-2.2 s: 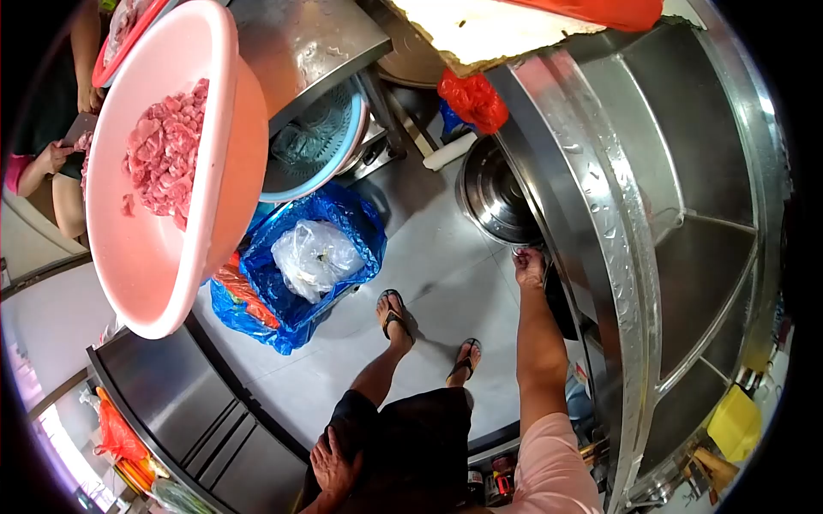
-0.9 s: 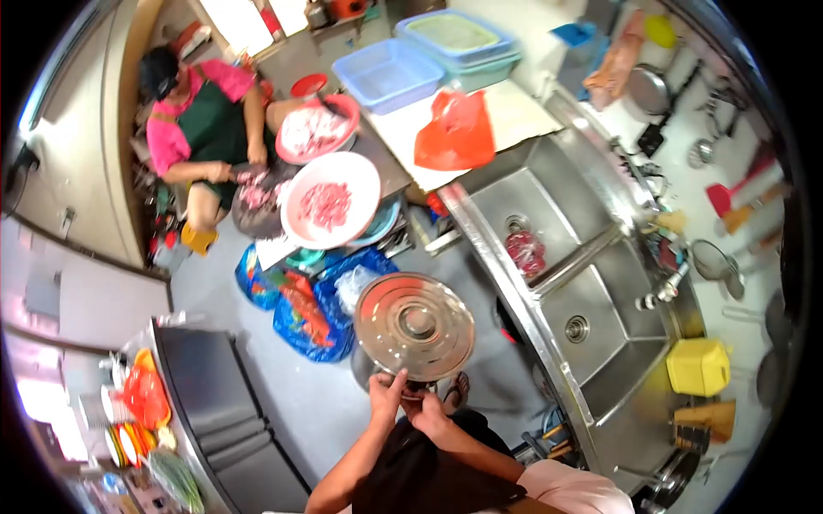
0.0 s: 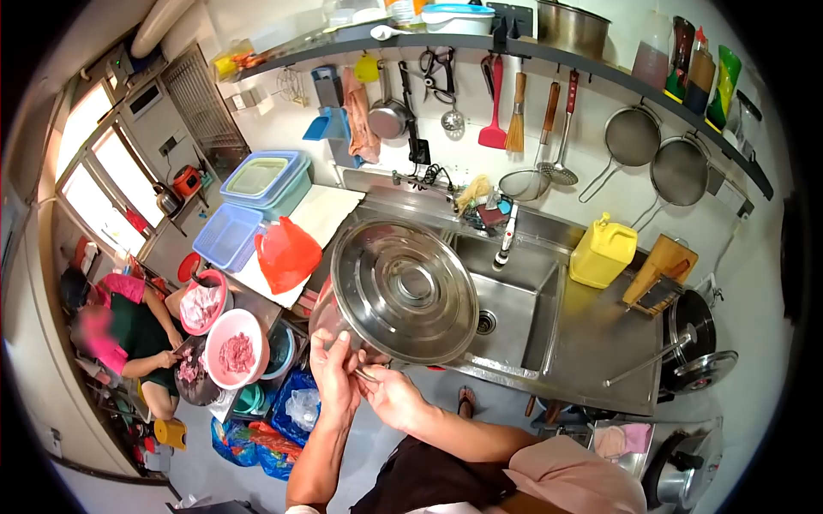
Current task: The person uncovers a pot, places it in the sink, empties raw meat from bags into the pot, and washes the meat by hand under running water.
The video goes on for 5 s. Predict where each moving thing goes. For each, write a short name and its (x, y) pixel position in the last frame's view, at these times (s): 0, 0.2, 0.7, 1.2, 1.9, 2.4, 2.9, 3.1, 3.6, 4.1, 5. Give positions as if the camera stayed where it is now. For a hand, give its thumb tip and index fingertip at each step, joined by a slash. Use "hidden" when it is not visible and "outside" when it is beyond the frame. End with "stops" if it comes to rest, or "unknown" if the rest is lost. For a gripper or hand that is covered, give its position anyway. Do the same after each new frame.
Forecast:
stainless steel stockpot: (379, 315) (420, 289) (409, 295) (406, 288) (410, 291) (401, 294) (400, 295) (403, 291) (403, 288) (408, 286) (411, 289)
round steel pot lid: (405, 289) (439, 261) (453, 259) (453, 270) (498, 245) (508, 261) (491, 274) (516, 274) (518, 268) (487, 270) (490, 269)
left hand: (343, 333)/(333, 337) (380, 285)/(370, 290) (410, 269)/(399, 266) (434, 281)/(412, 272) (415, 279)/(408, 277) (411, 282)/(403, 280) (406, 283)/(401, 282) (409, 281)/(403, 280) (409, 278)/(404, 278) (414, 277)/(409, 276) (408, 274)/(406, 280)
right hand: (365, 365)/(358, 362) (402, 319)/(389, 316) (441, 313)/(443, 284) (430, 309)/(432, 291) (506, 260)/(506, 257) (499, 246)/(511, 252) (505, 295)/(496, 289) (506, 305)/(496, 298) (518, 309)/(506, 298) (493, 298)/(482, 290) (502, 295)/(504, 290)

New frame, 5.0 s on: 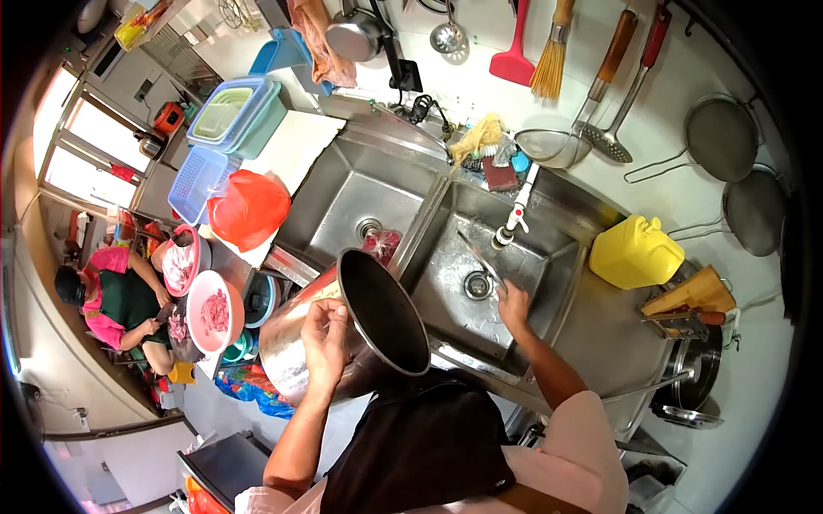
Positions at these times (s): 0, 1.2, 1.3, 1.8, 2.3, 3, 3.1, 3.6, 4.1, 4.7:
stainless steel stockpot: (345, 328) (317, 346) (317, 347) (302, 358) (301, 361) (243, 341) (235, 333) (230, 310) (344, 286) (434, 241)
round steel pot lid: (482, 262) (486, 251) (476, 247) (476, 277) (455, 252) (318, 152) (316, 150) (307, 149) stops
left hand: (340, 307)/(341, 310) (330, 304)/(331, 306) (329, 307)/(330, 307) (325, 307)/(326, 307) (311, 305)/(314, 307) (237, 311)/(244, 316) (236, 313)/(240, 315) (235, 306)/(237, 309) (275, 270)/(279, 275) (497, 196)/(495, 199)
right hand: (496, 287)/(500, 280) (481, 263)/(474, 255) (479, 266)/(471, 260) (506, 284)/(511, 273) (484, 263)/(490, 254) (328, 145)/(336, 144) (327, 143)/(330, 146) (326, 184)/(327, 183) (438, 297)/(434, 294) (474, 274)/(469, 279)

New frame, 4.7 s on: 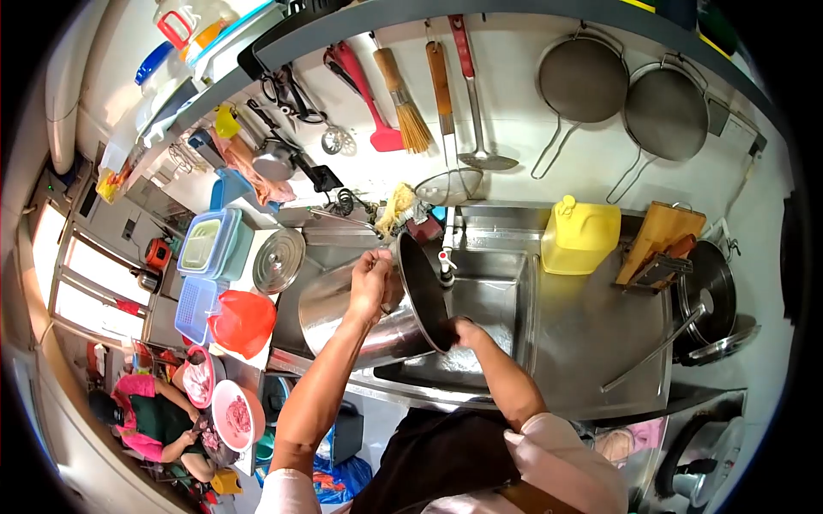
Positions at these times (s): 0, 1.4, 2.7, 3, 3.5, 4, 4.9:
stainless steel stockpot: (377, 305) (410, 329) (393, 333) (393, 348) (356, 346) (343, 342) (355, 380)
left hand: (388, 253)/(389, 255) (429, 284)/(422, 259) (368, 265)/(363, 277) (401, 277)/(405, 282) (417, 312)/(399, 294) (409, 315)/(391, 326) (242, 386)/(257, 416)
right hand: (437, 321)/(435, 326) (435, 327)/(435, 327) (422, 332)/(420, 327) (427, 354)/(423, 350) (415, 341)/(408, 331) (398, 339)/(391, 331) (448, 266)/(459, 271)

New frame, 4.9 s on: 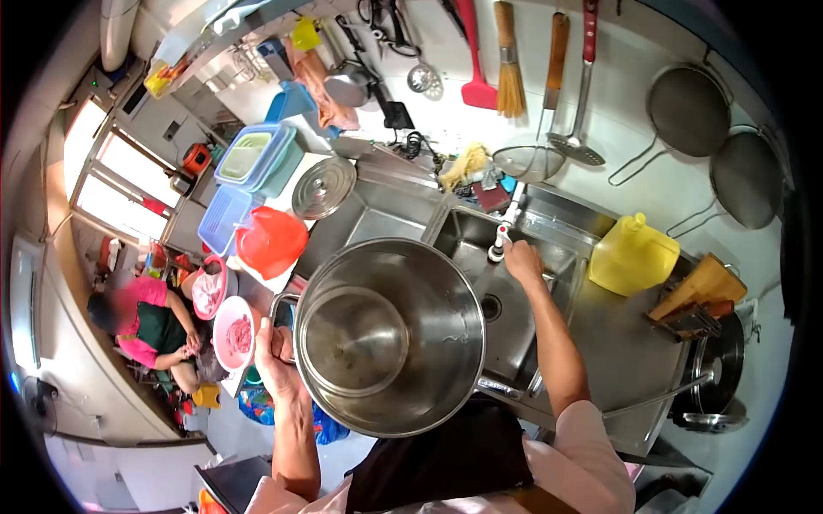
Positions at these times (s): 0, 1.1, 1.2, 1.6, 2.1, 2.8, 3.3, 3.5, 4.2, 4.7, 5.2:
stainless steel stockpot: (388, 337) (493, 381) (523, 377) (603, 360) stops
orange-red plastic bag: (270, 242) (270, 242) (270, 242) (270, 242) (270, 242) (265, 238) (264, 231) (259, 226) (351, 319) (364, 331) (415, 327)
raw meat pieces: hidden hidden hidden hidden hidden hidden hidden hidden hidden (359, 306) (452, 411)
left hand: (261, 316)/(270, 352) (380, 325)/(373, 356) (418, 317)/(420, 342) (549, 288)/(556, 303) (518, 322)/(520, 322) (262, 264)/(243, 261) (221, 219)/(227, 222) (208, 206)/(214, 207) (300, 264)/(312, 267) (313, 261)/(325, 269) unknown
right hand: (505, 241)/(514, 251) (576, 416)/(597, 391) (598, 416)/(615, 395) (652, 402)/(661, 391) (676, 402)/(685, 397) (510, 331)/(508, 317) (370, 297)/(372, 291) (339, 282)/(340, 276) (361, 351)/(386, 310) (450, 355)/(446, 345) (507, 318)/(495, 298)

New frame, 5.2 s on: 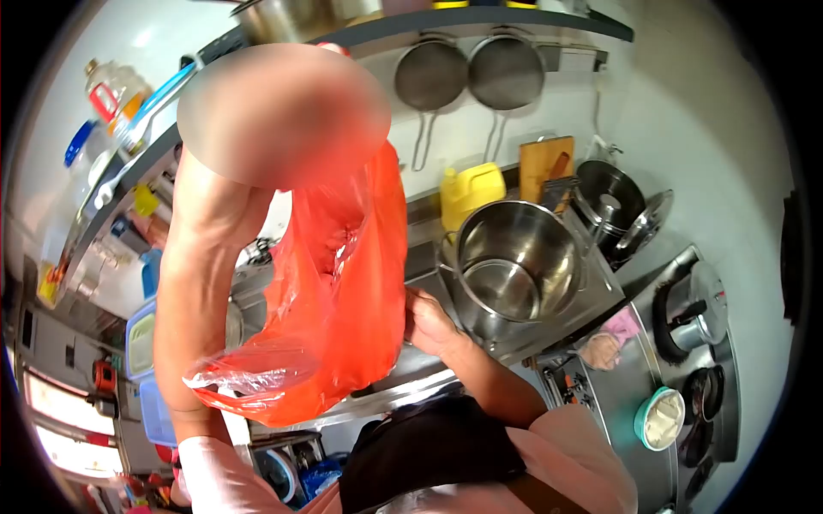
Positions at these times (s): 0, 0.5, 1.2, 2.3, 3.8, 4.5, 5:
orange-red plastic bag: (328, 302) (510, 235) (546, 234) (535, 224) (515, 198) (488, 159) (473, 157)
raw meat pieces: (337, 251) (506, 222) (541, 256) (517, 277) (504, 293) stops
left hand: (328, 50)/(357, 86) (576, 58)/(582, 80) (494, 175)/(499, 184) (529, 218)/(526, 201) (514, 202)/(513, 193) (494, 158)/(490, 150) (480, 157)/(476, 149)
right hand: (396, 287)/(379, 285) (545, 246)/(537, 241) (591, 196)/(584, 189) (546, 161)/(544, 161) (582, 177)/(583, 164) (506, 257)/(520, 255) (529, 287)/(531, 277)

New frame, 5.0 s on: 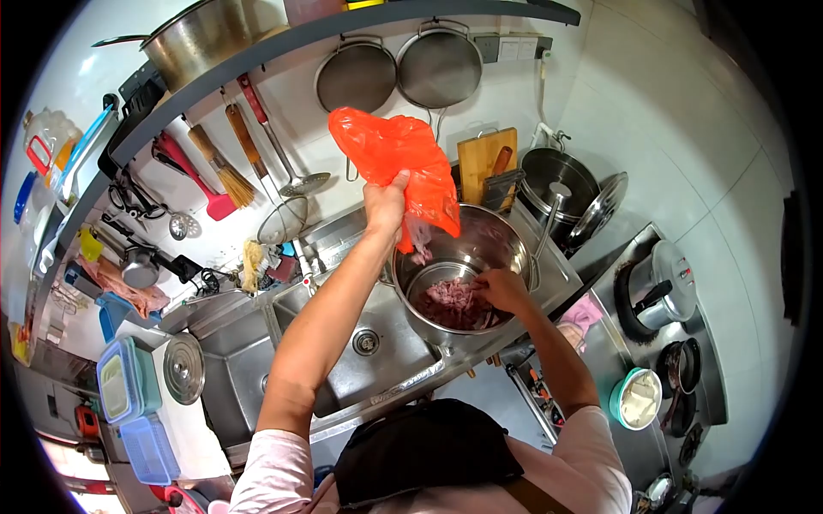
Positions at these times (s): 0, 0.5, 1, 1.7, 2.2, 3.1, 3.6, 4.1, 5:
orange-red plastic bag: (401, 167) (429, 162) (417, 155) (374, 189) (212, 360) outside outside outside outside
left hand: (406, 168)/(402, 159) (426, 158)/(424, 150) (410, 149)/(405, 137) (381, 204)/(375, 184) (256, 354)/(246, 343) outside outside (334, 498)/(334, 498) (291, 462)/(290, 456)
right hand: (475, 294)/(478, 283) (446, 263)/(443, 252) (473, 291)/(469, 286) (422, 246)/(443, 197) (280, 310)/(268, 304) outside (319, 497)/(319, 494) (333, 501)/(337, 497) (305, 427)/(297, 419)

